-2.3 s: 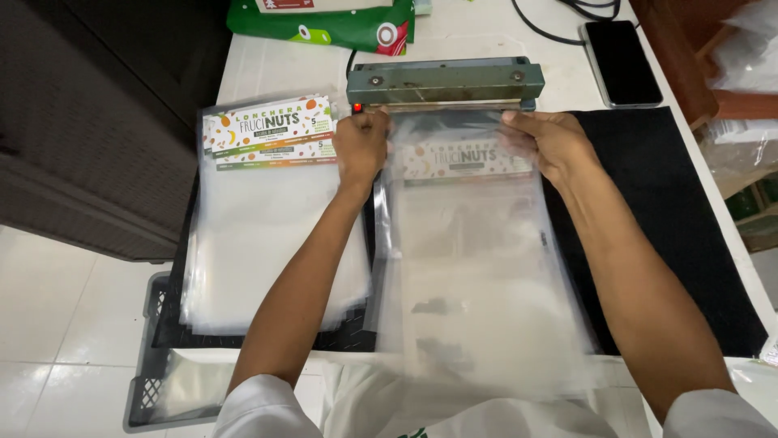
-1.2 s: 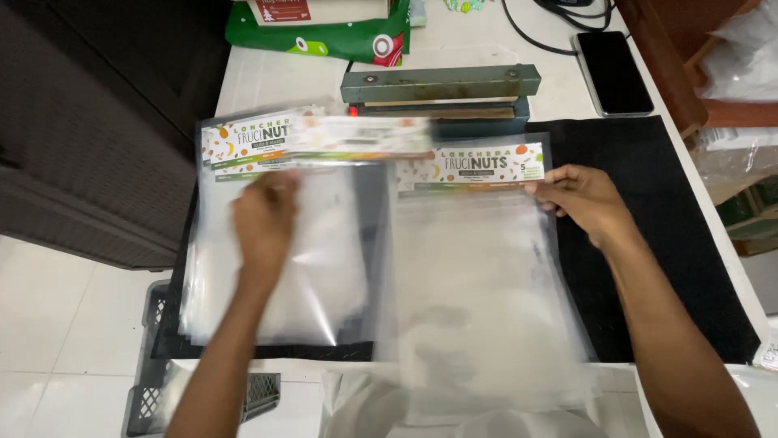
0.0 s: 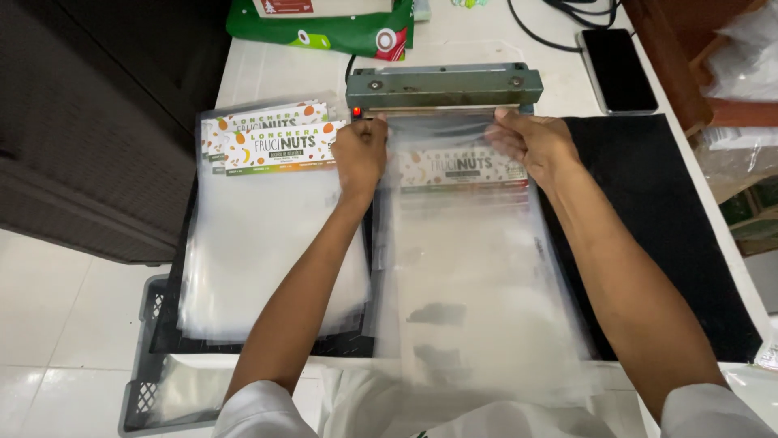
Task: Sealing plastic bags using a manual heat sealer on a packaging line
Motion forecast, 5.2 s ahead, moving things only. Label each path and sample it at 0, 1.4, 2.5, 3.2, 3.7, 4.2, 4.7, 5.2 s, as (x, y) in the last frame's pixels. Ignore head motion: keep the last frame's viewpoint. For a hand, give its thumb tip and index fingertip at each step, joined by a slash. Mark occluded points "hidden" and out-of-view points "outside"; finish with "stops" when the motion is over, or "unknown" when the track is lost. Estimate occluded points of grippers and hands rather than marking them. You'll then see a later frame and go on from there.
clear plastic bag with printed label: (459, 213) (462, 219) (282, 220) (282, 220) (282, 220) (282, 220) hidden hidden
clear plastic bag with printed label: (474, 259) (497, 254) (460, 221) (456, 212) (459, 217) (459, 226) (290, 225) (277, 224)
clear plastic bag with printed label: hidden hidden hidden (478, 257) (481, 257) (500, 254) (482, 237) (460, 222)
left hand: (382, 122)/(387, 136) (386, 124)/(380, 153) (385, 148)/(384, 158) (382, 119)/(385, 127) (387, 118)/(390, 128) (378, 135)/(380, 149) (242, 174)/(212, 170) (381, 129)/(387, 144)
right hand: (497, 110)/(497, 121) (539, 181)/(547, 173) (493, 127)/(492, 126) (500, 117)/(500, 122) (516, 183)/(549, 158) (549, 180)/(562, 171) (533, 150)/(535, 142) (500, 120)/(497, 125)

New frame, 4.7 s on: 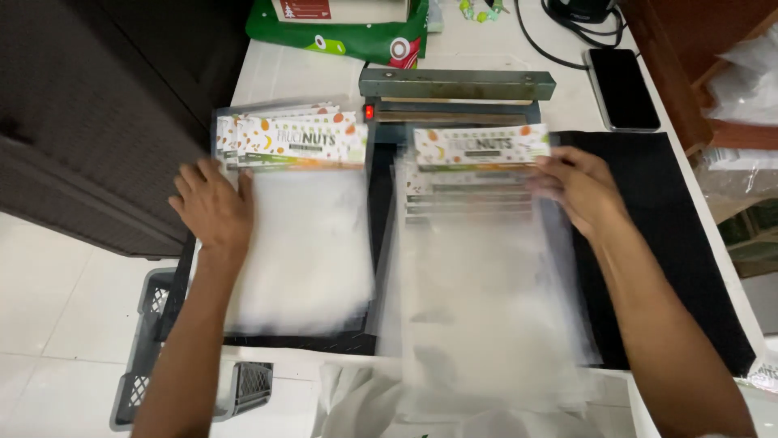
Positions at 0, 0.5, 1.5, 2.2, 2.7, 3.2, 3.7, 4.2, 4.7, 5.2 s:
clear plastic bag with printed label: (486, 243) (465, 227) (468, 221) (400, 222) (291, 220) (291, 220) (291, 220) (291, 220) (291, 220) hidden
clear plastic bag with printed label: hidden (478, 261) (478, 261) (500, 253) (479, 241) (466, 218) (464, 219) (464, 220) (343, 217) (291, 220)
clear plastic bag with printed label: hidden hidden hidden hidden hidden (476, 266) (476, 266) (491, 265) (517, 247) (472, 230)
left hand: (254, 171)/(226, 165) (392, 134)/(397, 149) (402, 129)/(387, 140) (358, 163)/(354, 175) (311, 163)/(294, 148) (389, 128)/(392, 140) (392, 125)/(396, 138) (393, 127)/(398, 139) (309, 170)/(307, 177) (341, 152)/(348, 154)
right hand: (539, 161)/(542, 154) (509, 130)/(505, 135) (544, 159)/(543, 147) (543, 177)/(552, 168) (521, 152)/(520, 150) (506, 122)/(505, 130) (540, 163)/(535, 148) (538, 198)/(553, 182) (573, 172)/(577, 162) (513, 137)/(513, 138)

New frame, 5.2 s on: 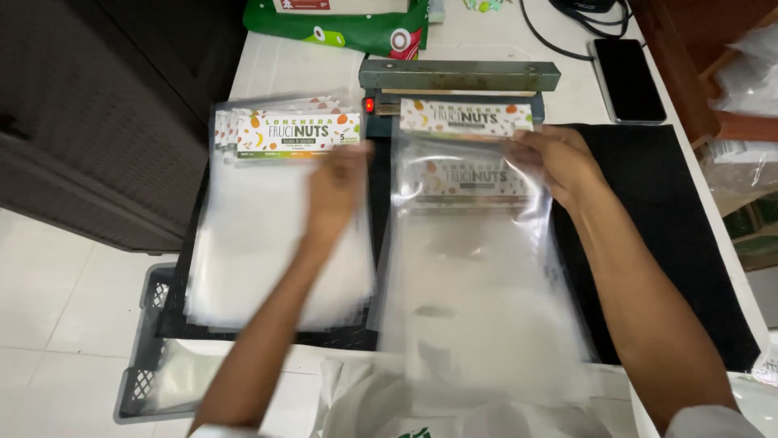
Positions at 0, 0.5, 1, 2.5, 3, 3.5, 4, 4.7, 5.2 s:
clear plastic bag with printed label: (474, 225) (468, 215) (466, 217) (290, 222) (290, 222) (290, 222) (290, 222) hidden hidden
clear plastic bag with printed label: hidden (482, 269) (482, 269) (472, 222) (467, 214) (466, 215) (463, 224) (289, 212) (289, 212)
clear plastic bag with printed label: hidden hidden hidden hidden (480, 274) (480, 274) (493, 269) (483, 240) (463, 220)
left hand: (341, 148)/(348, 149) (392, 123)/(397, 138) (394, 120)/(401, 136) (398, 145)/(398, 160) (393, 121)/(396, 132) (391, 123)/(396, 132) (383, 145)/(388, 160) (291, 161)/(268, 148) (387, 125)/(390, 138)
right hand: (515, 131)/(515, 132) (510, 115)/(508, 129) (528, 194)/(551, 170) (511, 127)/(508, 129) (508, 120)/(505, 127) (544, 168)/(540, 165) (548, 186)/(555, 183) (527, 147)/(532, 141) (508, 125)/(505, 130)

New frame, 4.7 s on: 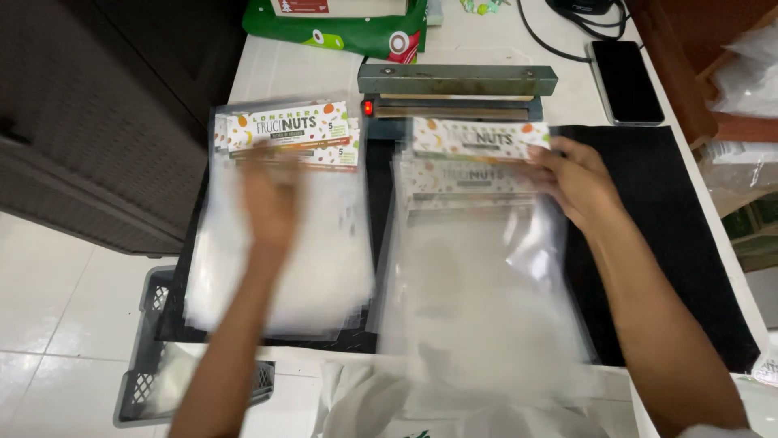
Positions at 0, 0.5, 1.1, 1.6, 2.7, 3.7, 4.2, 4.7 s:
clear plastic bag with printed label: (484, 241) (464, 221) (464, 215) (466, 215) (282, 222) (282, 222) (282, 222) hidden
clear plastic bag with printed label: hidden (479, 267) (479, 267) (505, 252) (473, 222) (465, 216) (471, 222) (306, 217)
clear plastic bag with printed label: hidden hidden hidden hidden hidden (478, 272) (492, 269) (514, 245)
left hand: (292, 161)/(269, 148) (389, 126)/(391, 139) (388, 120)/(391, 131) (394, 126)/(395, 136) (400, 144)/(394, 161) (395, 118)/(398, 131) (396, 127)/(399, 137) (240, 170)/(239, 181)
right hand: (528, 148)/(533, 142) (509, 126)/(506, 132) (534, 183)/(539, 157) (548, 179)/(557, 176) (509, 129)/(510, 132) (543, 172)/(541, 153) (546, 197)/(557, 187) (560, 174)/(558, 171)

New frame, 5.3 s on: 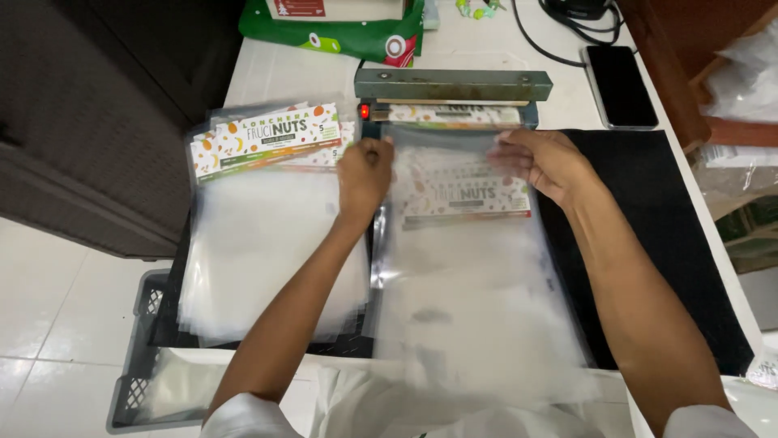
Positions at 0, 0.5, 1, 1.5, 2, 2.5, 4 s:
clear plastic bag with printed label: (464, 229) (461, 217) (462, 221) (462, 230) (290, 221) (277, 223) (277, 223)
clear plastic bag with printed label: hidden (476, 276) (476, 276) (482, 275) (495, 250) (463, 225) (460, 225)
left hand: (390, 141)/(391, 155) (387, 125)/(391, 136) (389, 122)/(397, 136) (384, 152)/(394, 163) (220, 188)/(203, 192) (385, 142)/(386, 161) (381, 129)/(390, 145)
right hand: (501, 132)/(500, 137) (505, 126)/(502, 130) (546, 175)/(539, 158) (531, 202)/(540, 192) (542, 166)/(548, 161) (506, 132)/(504, 138) (530, 199)/(541, 186)

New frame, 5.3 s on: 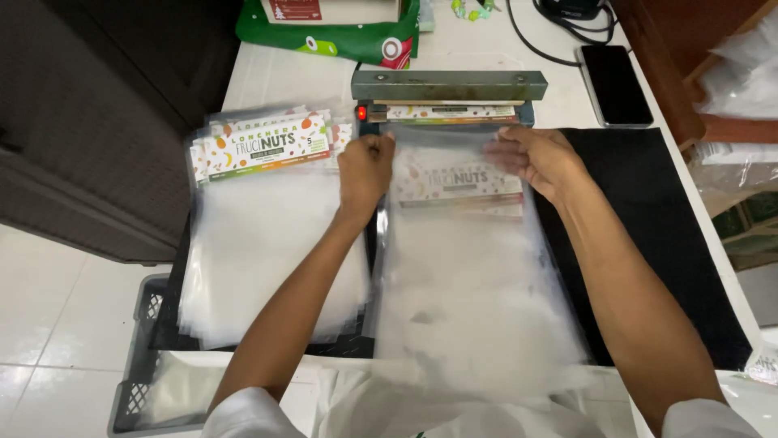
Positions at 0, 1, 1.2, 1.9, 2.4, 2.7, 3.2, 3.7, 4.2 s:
clear plastic bag with printed label: (462, 229) (460, 221) (462, 220) (296, 220) (275, 226) stops
clear plastic bag with printed label: (472, 270) (472, 270) (473, 266) (484, 253) (472, 241) (459, 226) (454, 220) stops
left hand: (388, 137)/(389, 152) (390, 124)/(395, 137) (390, 125)/(395, 135) (237, 187)/(237, 196) (381, 164)/(378, 174) (382, 141)/(386, 154) (379, 127)/(387, 143) stops
right hand: (499, 126)/(497, 133) (528, 192)/(534, 164) (525, 199)/(535, 175) (528, 190)/(543, 193) (517, 152)/(514, 146) (501, 127)/(500, 133) (498, 116)/(495, 127) (517, 189)/(525, 158) (528, 193)/(538, 178)

